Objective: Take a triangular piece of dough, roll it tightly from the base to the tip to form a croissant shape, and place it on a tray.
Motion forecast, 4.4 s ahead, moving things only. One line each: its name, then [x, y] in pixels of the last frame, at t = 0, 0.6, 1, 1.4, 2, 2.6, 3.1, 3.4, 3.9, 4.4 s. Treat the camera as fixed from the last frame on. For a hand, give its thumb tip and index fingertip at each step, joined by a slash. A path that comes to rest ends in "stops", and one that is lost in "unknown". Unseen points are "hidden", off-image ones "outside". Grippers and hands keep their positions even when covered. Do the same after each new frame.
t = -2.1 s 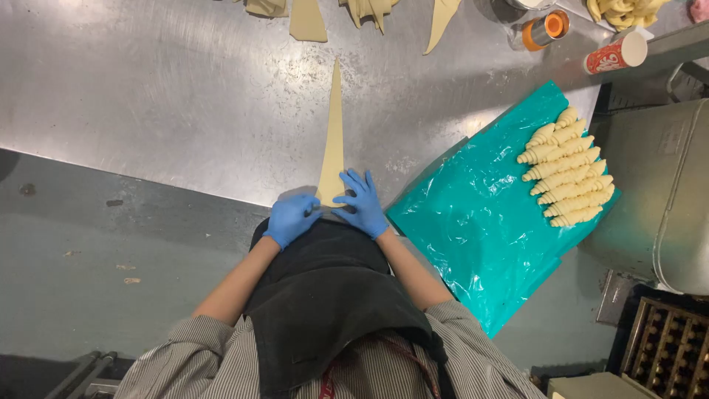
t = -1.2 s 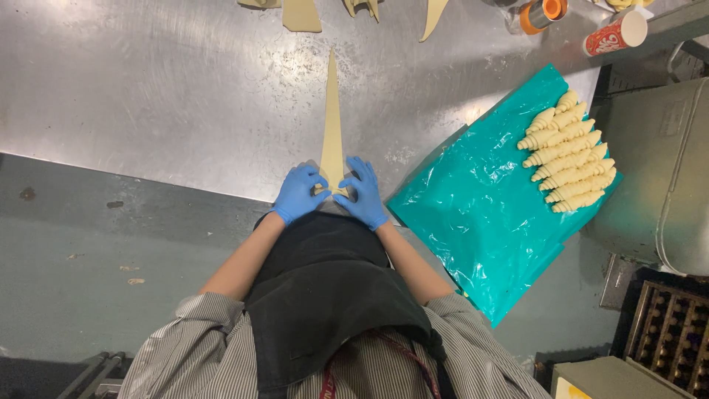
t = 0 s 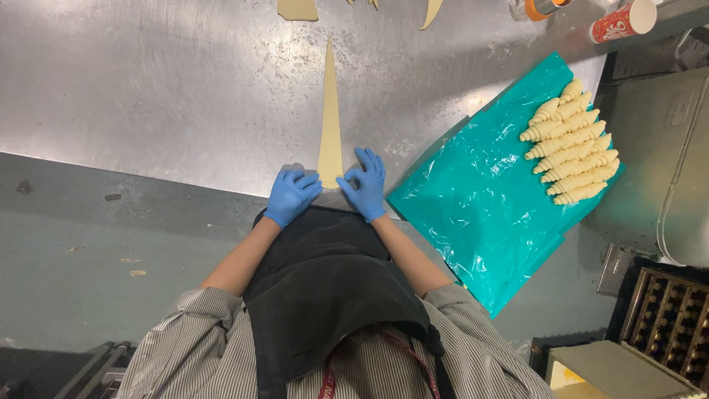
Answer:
dough triangle / croissant: [330, 139] [330, 139] [328, 134] [329, 132] [334, 123] [336, 114] [339, 153] [335, 169] [343, 171] [352, 178]
left hand: [316, 191]/[318, 185] [321, 196]/[323, 183] [325, 193]/[328, 180] [326, 185]/[331, 174] [329, 170]/[338, 155] [340, 130]/[336, 110] [335, 161]/[338, 141] [333, 169]/[334, 147] [346, 181]/[350, 160] [347, 184]/[354, 167]
right hand: [337, 181]/[348, 180] [337, 197]/[332, 179] [337, 172]/[335, 158] [336, 163]/[340, 159] [338, 144]/[343, 137] [370, 120]/[369, 101] [351, 164]/[353, 160] [354, 186]/[358, 187] [359, 178]/[362, 179] [366, 187]/[376, 187]

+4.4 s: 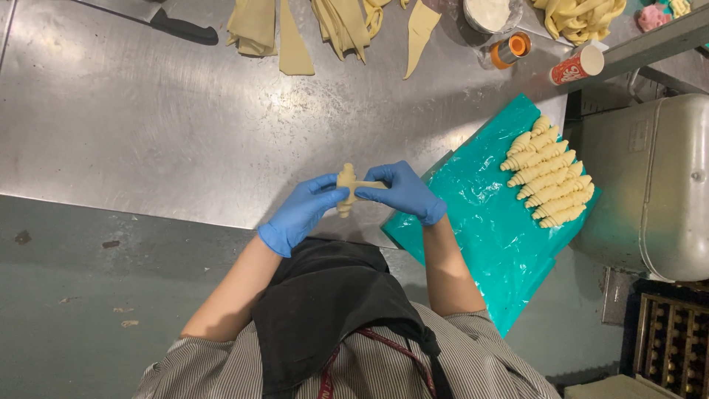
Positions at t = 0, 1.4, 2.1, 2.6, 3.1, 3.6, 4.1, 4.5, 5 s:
dough triangle / croissant: [347, 187] [342, 178] [342, 177] [341, 178] [377, 193] [511, 183] [525, 169] [523, 154] [520, 155]
left hand: [342, 192]/[348, 179] [349, 188]/[353, 170] [343, 184]/[347, 168] [341, 185]/[346, 170] [359, 188]/[373, 183] [340, 168]/[347, 181] [329, 172]/[337, 176] stops
right hand: [360, 195]/[369, 195] [362, 184]/[363, 185] [360, 180]/[359, 183] [361, 180]/[358, 180] [380, 198]/[377, 180] [499, 179]/[507, 184] [519, 162]/[531, 175] [507, 154]/[521, 163] [502, 153]/[516, 165]

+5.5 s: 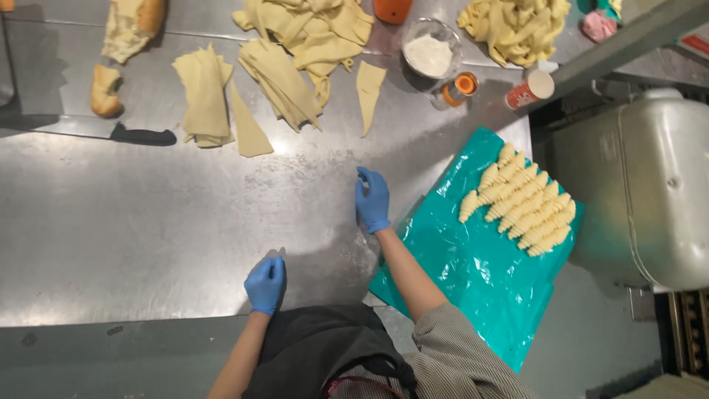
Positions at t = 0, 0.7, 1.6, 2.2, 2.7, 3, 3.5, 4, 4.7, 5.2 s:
dough triangle / croissant: hidden [276, 85] [305, 249] [308, 268] [306, 259] [307, 250] [302, 241] [300, 239] [301, 237] [299, 229]
left hand: [278, 258]/[275, 270] [275, 262]/[272, 272] [305, 257]/[315, 250] [318, 282]/[321, 266] [319, 287]/[321, 284] [320, 291]/[321, 291] [320, 288]/[319, 291] [323, 289]/[322, 295] [313, 270]/[321, 290] [308, 284]/[305, 272]
right hand: [361, 180]/[361, 169] [268, 66]/[257, 47] [311, 281]/[307, 265] [304, 281]/[301, 272] [297, 230]/[293, 227] [292, 180]/[290, 182] [285, 160]/[282, 163] [279, 150]/[280, 153] [284, 149]/[286, 134] [317, 281]/[315, 268]

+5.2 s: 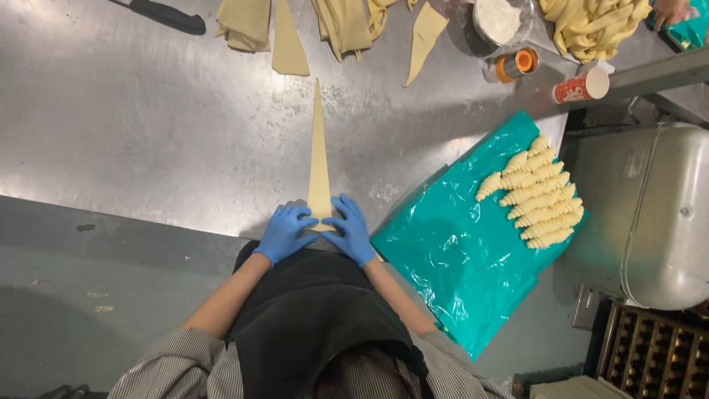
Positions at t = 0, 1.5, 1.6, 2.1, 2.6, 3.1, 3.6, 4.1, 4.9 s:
dough triangle / croissant: [319, 180] [320, 183] [319, 183] [321, 178] [321, 176] [320, 177] [323, 175] [324, 160] [325, 167]
left hand: [315, 236]/[314, 224] [314, 226]/[312, 223] [314, 233]/[311, 227] [317, 226]/[314, 222] [315, 222]/[312, 219] [315, 224]/[316, 216] [318, 218]/[320, 210] [325, 199]/[326, 183] [325, 192]/[329, 172]
right hand: [323, 236]/[325, 223] [325, 222]/[335, 218] [324, 227]/[334, 219] [322, 221]/[333, 216] [324, 213]/[336, 211] [322, 210]/[334, 207] [326, 205]/[334, 196] [338, 182]/[339, 176] [342, 172]/[342, 162]

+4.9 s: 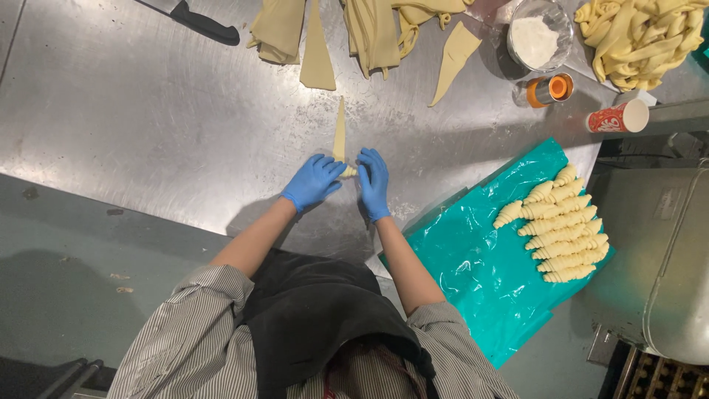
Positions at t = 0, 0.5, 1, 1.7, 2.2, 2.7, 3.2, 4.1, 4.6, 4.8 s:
dough triangle / croissant: [341, 161] [346, 169] [323, 204] [327, 220] [330, 219] [327, 215] [329, 214] [321, 215] [330, 216] [347, 220]
left hand: [339, 186]/[344, 166] [340, 169]/[346, 155] [320, 210]/[326, 194] [325, 225]/[335, 206] [319, 230]/[331, 205] [323, 230]/[332, 203] [322, 231]/[330, 207] [319, 225]/[324, 199] [319, 224]/[331, 206] [330, 223]/[350, 214]
right hand: [357, 169]/[358, 158] [359, 166]/[356, 155] [347, 208]/[351, 213] [345, 232]/[346, 230] [352, 235]/[355, 230] [348, 231]/[348, 226] [356, 225]/[358, 225] [343, 224]/[342, 220] [346, 223]/[345, 217] [358, 233]/[361, 215]

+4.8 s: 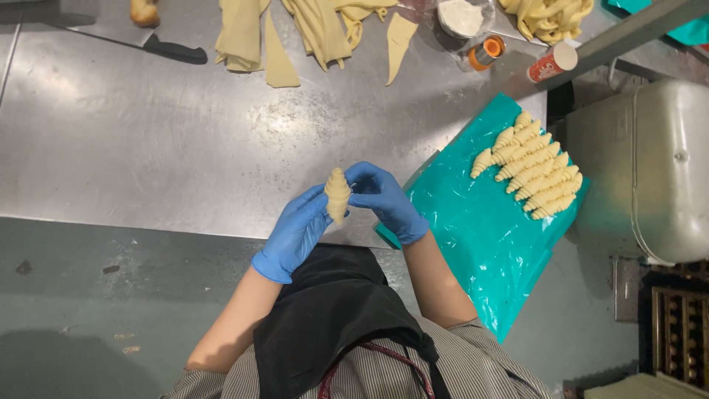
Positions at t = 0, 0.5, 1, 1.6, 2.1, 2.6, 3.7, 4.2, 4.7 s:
dough triangle / croissant: [337, 194] [477, 178] [508, 170] [503, 188] stops
dough triangle: hidden hidden hidden hidden [333, 16] [332, 12] [333, 217] [332, 216] [337, 192]
left hand: [322, 195]/[339, 185] [321, 177]/[331, 186] [299, 193]/[295, 203] [309, 194]/[302, 203] [305, 196]/[299, 206] [303, 196]/[298, 204] [342, 234]/[345, 227] [344, 231]/[338, 221] [349, 234]/[344, 236]
right hand: [349, 198]/[348, 182] [475, 177]/[480, 177] [501, 163]/[520, 174] [340, 84]/[346, 69] [347, 66]/[349, 41] [356, 45]/[355, 36] [338, 219]/[326, 219] [327, 212]/[322, 210] [335, 139]/[329, 143]

